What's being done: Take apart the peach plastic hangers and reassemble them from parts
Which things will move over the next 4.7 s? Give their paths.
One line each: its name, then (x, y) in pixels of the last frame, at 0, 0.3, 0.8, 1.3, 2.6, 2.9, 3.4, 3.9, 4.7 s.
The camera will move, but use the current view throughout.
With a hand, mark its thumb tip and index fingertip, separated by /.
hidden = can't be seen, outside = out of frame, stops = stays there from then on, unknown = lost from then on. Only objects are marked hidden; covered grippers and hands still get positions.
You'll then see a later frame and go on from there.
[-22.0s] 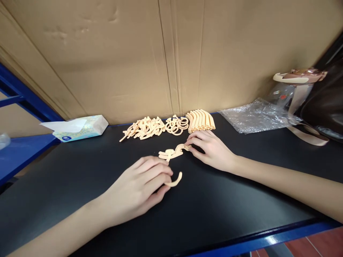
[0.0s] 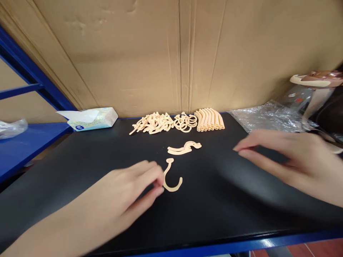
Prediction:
pair of long peach hanger arms: hidden hidden hidden hidden hidden (219, 118) (221, 114) (210, 119) (190, 150)
left hand: (156, 184)/(156, 186) (171, 147)/(167, 152) (164, 137)/(164, 144) (158, 130)/(159, 142) (159, 131)/(159, 143) (159, 131)/(159, 143) (159, 131)/(159, 143) (159, 131)/(160, 144) (173, 151)/(172, 143)
right hand: (237, 152)/(232, 152) (207, 141)/(203, 143) (224, 119)/(221, 119) (224, 116)/(218, 113) unknown

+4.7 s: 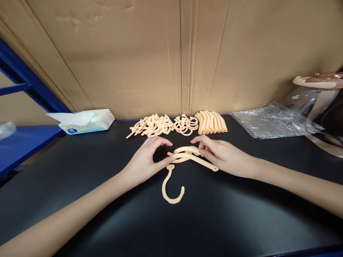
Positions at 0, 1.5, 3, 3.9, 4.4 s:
pair of long peach hanger arms: (193, 156) (207, 162) (205, 167) (204, 162) (207, 164)
left hand: (174, 157)/(172, 147) (176, 163)/(183, 161) (170, 169)/(160, 175) (173, 163)/(160, 172) (174, 195)/(169, 193)
right hand: (200, 149)/(193, 145) (212, 164)/(205, 161) (208, 168)/(207, 167) (205, 167)/(203, 162) (212, 145)/(210, 147)

